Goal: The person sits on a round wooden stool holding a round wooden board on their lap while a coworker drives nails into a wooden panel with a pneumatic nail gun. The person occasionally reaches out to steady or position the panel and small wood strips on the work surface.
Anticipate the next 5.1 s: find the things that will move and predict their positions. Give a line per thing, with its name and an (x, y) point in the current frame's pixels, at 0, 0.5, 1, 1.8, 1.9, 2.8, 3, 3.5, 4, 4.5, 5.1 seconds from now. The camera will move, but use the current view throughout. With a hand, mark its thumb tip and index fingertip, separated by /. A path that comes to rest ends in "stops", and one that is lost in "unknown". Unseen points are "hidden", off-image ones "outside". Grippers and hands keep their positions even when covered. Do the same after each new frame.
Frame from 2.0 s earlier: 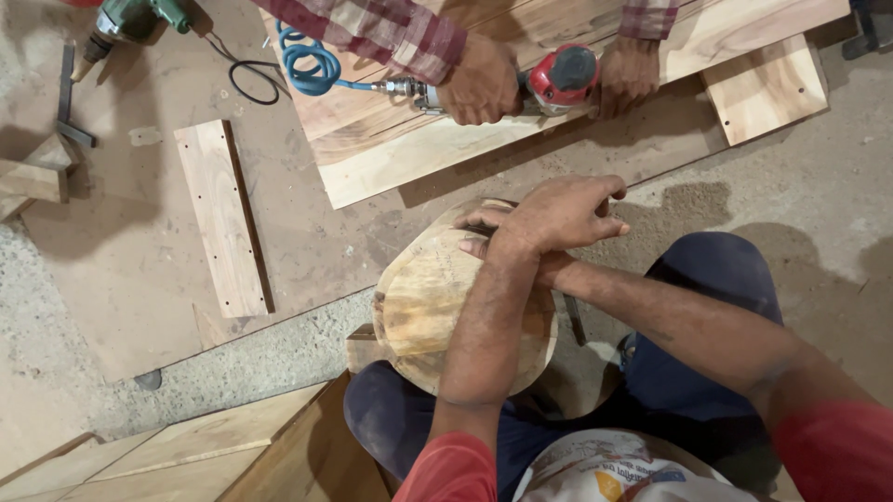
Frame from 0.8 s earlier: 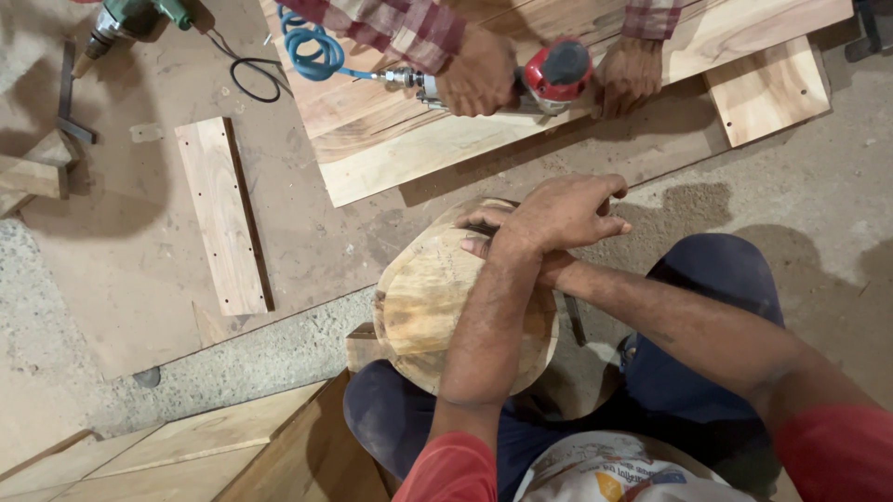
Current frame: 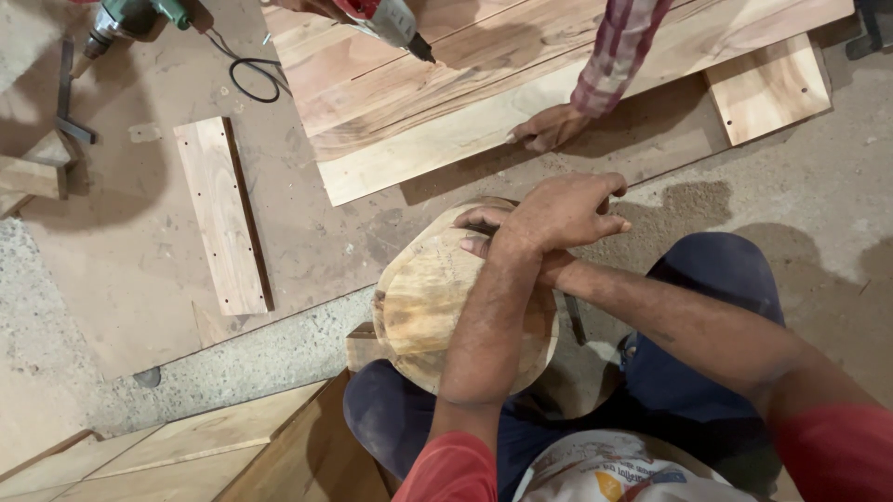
left hand: (625, 230)/(618, 192) (627, 229)/(618, 194) (625, 221)/(607, 194) (624, 219)/(606, 194) (624, 220)/(607, 195) (624, 220)/(606, 195) (624, 220)/(606, 195) (625, 221)/(607, 196) (625, 215)/(619, 183) (627, 205)/(629, 176) (627, 217)/(625, 202)
right hand: (461, 249)/(460, 228) (461, 250)/(461, 228) (461, 249)/(462, 229) (461, 249)/(460, 230) (461, 250)/(460, 230) (463, 250)/(460, 229) (463, 250)/(460, 229) (464, 251)/(462, 229) (473, 247)/(467, 228) (478, 252)/(470, 234) (483, 260)/(475, 242)

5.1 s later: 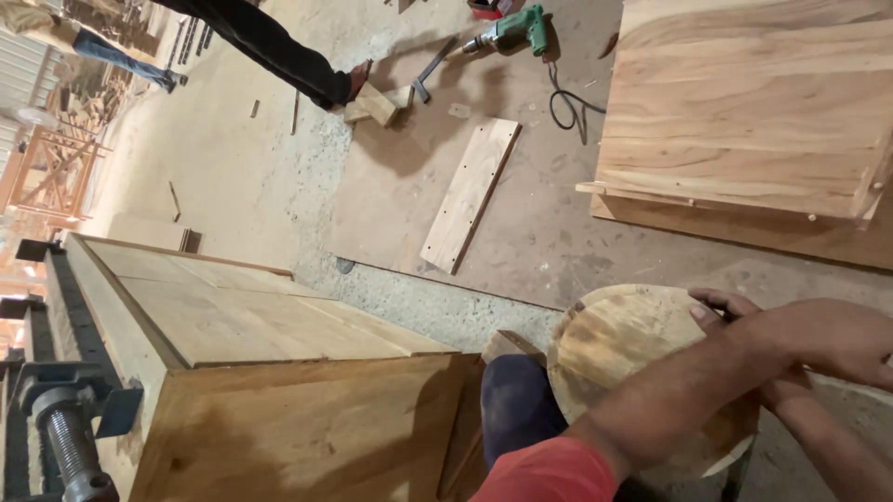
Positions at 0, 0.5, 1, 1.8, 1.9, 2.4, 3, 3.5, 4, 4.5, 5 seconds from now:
left hand: outside outside outside outside outside outside outside outside outside outside (770, 176)/(796, 187)
right hand: (694, 315)/(693, 298) (714, 311)/(715, 294) (709, 306)/(711, 289) (712, 298)/(713, 279) (710, 295)/(713, 276) (708, 289)/(708, 272) (715, 288)/(715, 271) (710, 290)/(710, 272) (711, 289)/(709, 275) (714, 288)/(712, 271) (747, 299)/(748, 281)

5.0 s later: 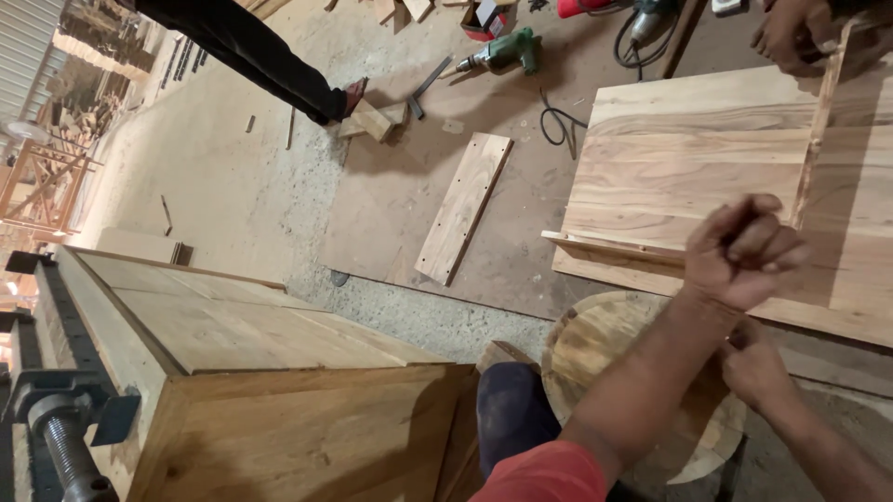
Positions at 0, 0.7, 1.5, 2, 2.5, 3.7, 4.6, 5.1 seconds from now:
left hand: (735, 218)/(758, 228) (658, 191)/(673, 190) (624, 181)/(638, 169) (606, 193)/(624, 188) (807, 275)/(803, 258) (660, 175)/(676, 179) (825, 236)/(818, 222) (832, 235)/(830, 224)
right hand: (717, 335)/(718, 318) (708, 330)/(699, 305) (702, 317)/(695, 295) (702, 318)/(692, 301) (701, 320)/(697, 305) (701, 314)/(693, 303) (710, 312)/(703, 301) (714, 305)/(706, 296)

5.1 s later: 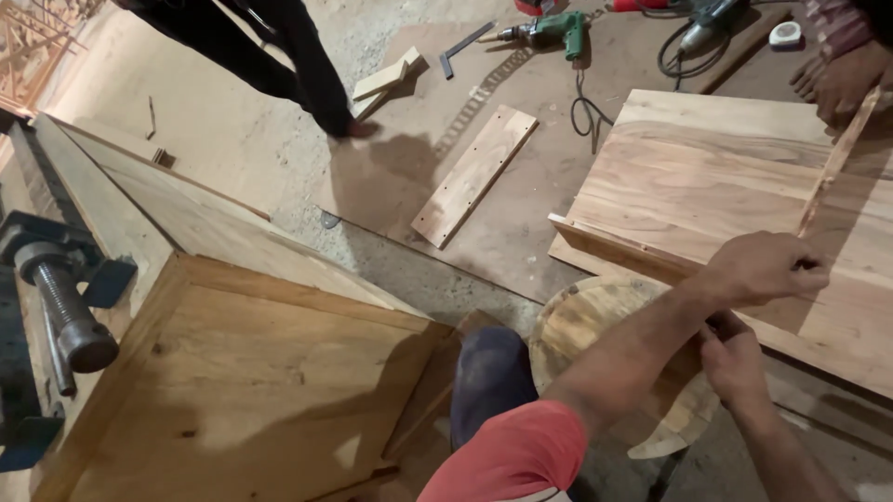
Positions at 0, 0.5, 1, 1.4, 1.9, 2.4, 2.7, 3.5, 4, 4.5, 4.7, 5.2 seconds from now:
left hand: (826, 279)/(825, 270) (822, 282)/(818, 281) (817, 269)/(809, 272) (797, 242)/(792, 247) (586, 158)/(604, 150) (305, 135)/(314, 122) (379, 153)/(391, 145) (780, 281)/(776, 278) (783, 298)/(781, 295) (783, 307)/(778, 303) (788, 311)/(784, 305) (794, 317)/(783, 313)
right hand: (696, 321)/(690, 312) (692, 316)/(690, 308) (688, 307)/(681, 300) (675, 302)/(671, 294) (661, 295)/(659, 285) (662, 282)/(656, 279) (660, 281)/(654, 278) (684, 304)/(684, 293) (690, 306)/(689, 284) (688, 314)/(694, 290) (695, 315)/(697, 295) (697, 324)/(700, 302)

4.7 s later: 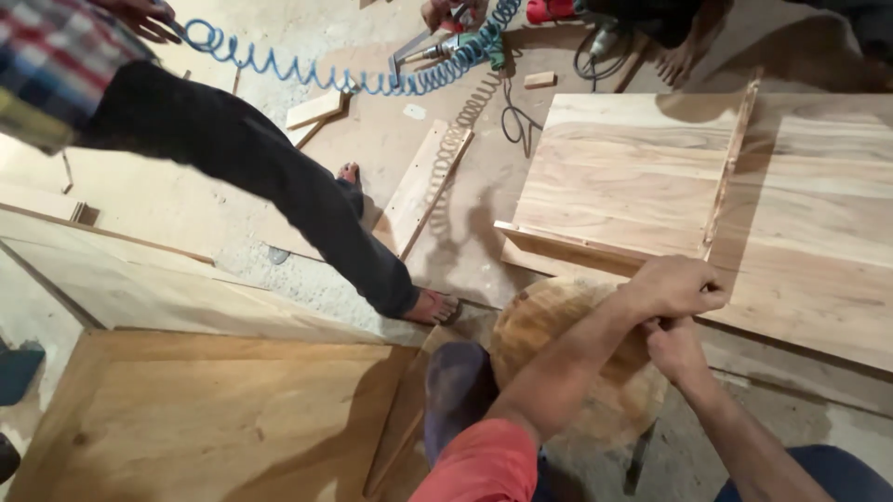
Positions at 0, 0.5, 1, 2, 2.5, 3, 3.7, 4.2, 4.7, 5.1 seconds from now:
left hand: (721, 300)/(718, 294) (727, 306)/(718, 302) (729, 302)/(729, 297) (733, 310)/(732, 307) (735, 316)/(732, 311) (734, 320)/(731, 311) (729, 323)/(726, 312) (731, 335)/(729, 327) (724, 327)/(718, 326) (728, 328)/(721, 324)
right hand: (641, 312)/(641, 292) (644, 320)/(645, 299) (652, 314)/(650, 297) (653, 319)/(648, 301) (653, 325)/(652, 307) (652, 325)/(651, 304) (646, 326)/(644, 310) (644, 353)/(649, 334) (628, 340)/(639, 315) (625, 341)/(630, 321)

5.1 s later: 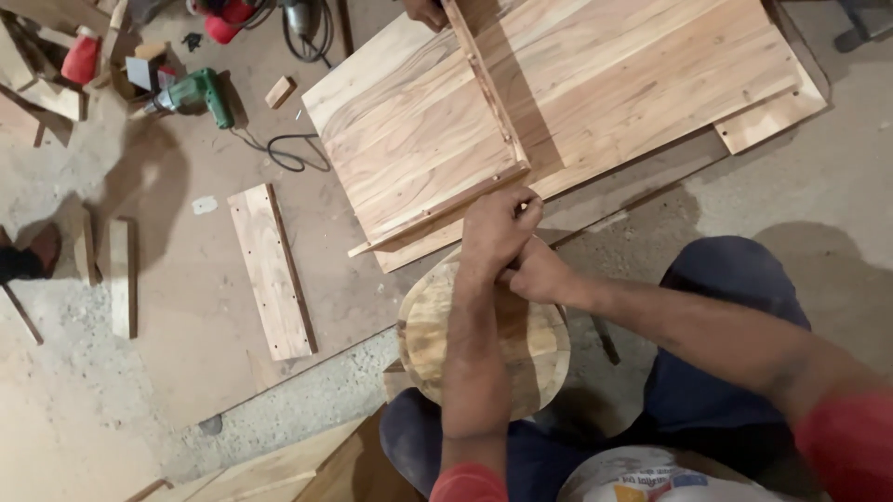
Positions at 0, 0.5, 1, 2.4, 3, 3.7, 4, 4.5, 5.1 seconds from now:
right hand: (495, 275)/(485, 253) (492, 279)/(485, 258) (491, 282)/(486, 262) (493, 286)/(490, 272) (491, 286)/(488, 268) (492, 287)/(490, 273) stops

